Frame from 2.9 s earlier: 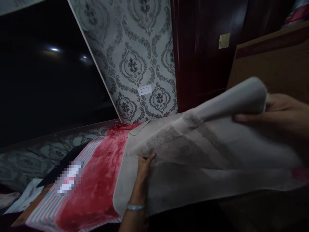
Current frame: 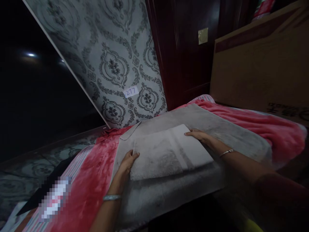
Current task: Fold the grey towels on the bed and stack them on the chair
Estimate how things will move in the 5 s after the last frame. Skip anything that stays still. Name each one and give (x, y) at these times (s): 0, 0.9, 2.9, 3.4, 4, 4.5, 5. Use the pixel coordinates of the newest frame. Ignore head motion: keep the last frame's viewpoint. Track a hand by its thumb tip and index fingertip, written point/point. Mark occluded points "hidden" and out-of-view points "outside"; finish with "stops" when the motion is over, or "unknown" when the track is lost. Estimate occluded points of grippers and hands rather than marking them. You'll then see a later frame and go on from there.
folded grey striped towel: (167, 153) (160, 152) (161, 163) (162, 163) (161, 161) stops
left hand: (142, 153)/(140, 151) (140, 159)/(137, 155) (131, 139)/(130, 141) (132, 141)/(132, 142) (135, 149)/(135, 153) (142, 164)/(141, 167) (140, 169)/(140, 173)
right hand: (183, 135)/(183, 134) (189, 149)/(187, 149) (160, 126)/(161, 129) (162, 129)/(163, 130) (171, 134)/(173, 138) (177, 150)/(176, 150) (181, 149)/(182, 154)

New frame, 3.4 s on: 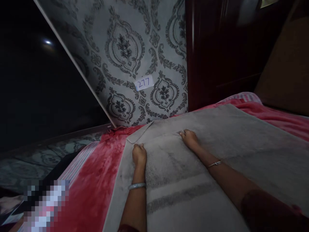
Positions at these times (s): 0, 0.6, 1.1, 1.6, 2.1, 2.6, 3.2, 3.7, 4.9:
left hand: (141, 145)/(140, 146) (145, 162)/(144, 165) (155, 193)/(151, 192) (151, 200)/(149, 203) (154, 215)/(148, 209) (148, 203)/(148, 209) (153, 209)/(150, 214) (143, 209)/(141, 211) (177, 214)/(169, 185)
right hand: (180, 133)/(181, 134) (196, 145)/(198, 151) (212, 180)/(209, 177) (219, 178)/(219, 185) (218, 180)/(227, 187) (216, 174)/(218, 180) (222, 184)/(220, 186) (224, 184)/(214, 172) (174, 183)/(163, 170)

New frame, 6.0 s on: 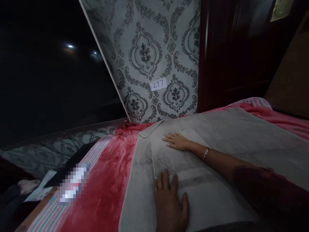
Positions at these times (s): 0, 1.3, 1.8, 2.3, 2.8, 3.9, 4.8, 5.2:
folded grey striped towel: (191, 177) (191, 177) (191, 177) (191, 177) (191, 177) (185, 169) (193, 172) (193, 172)
left hand: (182, 194)/(177, 177) (188, 205)/(187, 188) (181, 197)/(185, 184) (196, 193)/(197, 173) (196, 192)/(196, 173) (157, 174)/(153, 163) (194, 162)/(195, 153) (191, 141)/(191, 134)
right hand: (167, 145)/(162, 139) (154, 141)/(151, 139) (178, 160)/(169, 152) (183, 142)/(177, 136) (187, 133)/(183, 126) (221, 173)/(214, 157) (194, 198)/(181, 176) (198, 200)/(183, 175)

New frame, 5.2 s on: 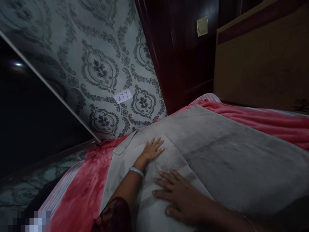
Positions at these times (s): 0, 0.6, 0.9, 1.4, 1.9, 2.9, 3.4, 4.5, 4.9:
left hand: (163, 149)/(163, 141) (162, 148)/(163, 143) (158, 180)/(163, 168) (145, 151)/(146, 145) (147, 183)/(154, 171) (166, 173)/(170, 160) (154, 145)/(153, 139) (161, 141)/(157, 133) (129, 195)/(126, 184)
right hand: (168, 218)/(151, 194) (166, 217)/(154, 195) outside/(141, 207) (154, 231)/(141, 206) outside/(132, 221) outside/(150, 213) outside/(150, 213) (177, 229)/(160, 201) (179, 224)/(166, 200)

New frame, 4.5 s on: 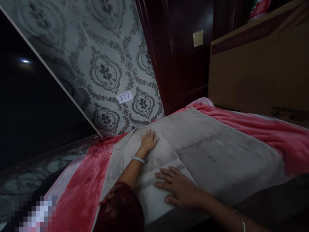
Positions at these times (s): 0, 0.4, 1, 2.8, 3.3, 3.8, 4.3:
folded grey striped towel: (157, 171) (157, 171) (155, 173) (151, 169) (163, 181) (289, 176) hidden
left hand: (157, 138)/(154, 131) (127, 180)/(125, 173) (134, 203)/(136, 190) unknown
right hand: (165, 205)/(154, 185) (168, 202)/(158, 185) (192, 171)/(190, 161) (171, 158)/(164, 151) (198, 184)/(185, 167) unknown

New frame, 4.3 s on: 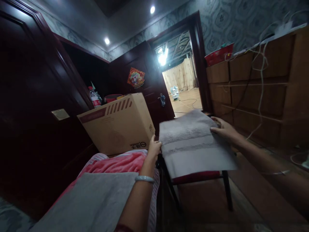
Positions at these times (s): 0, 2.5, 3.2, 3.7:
large plain grey towel: (89, 203) (89, 203) (89, 203) outside

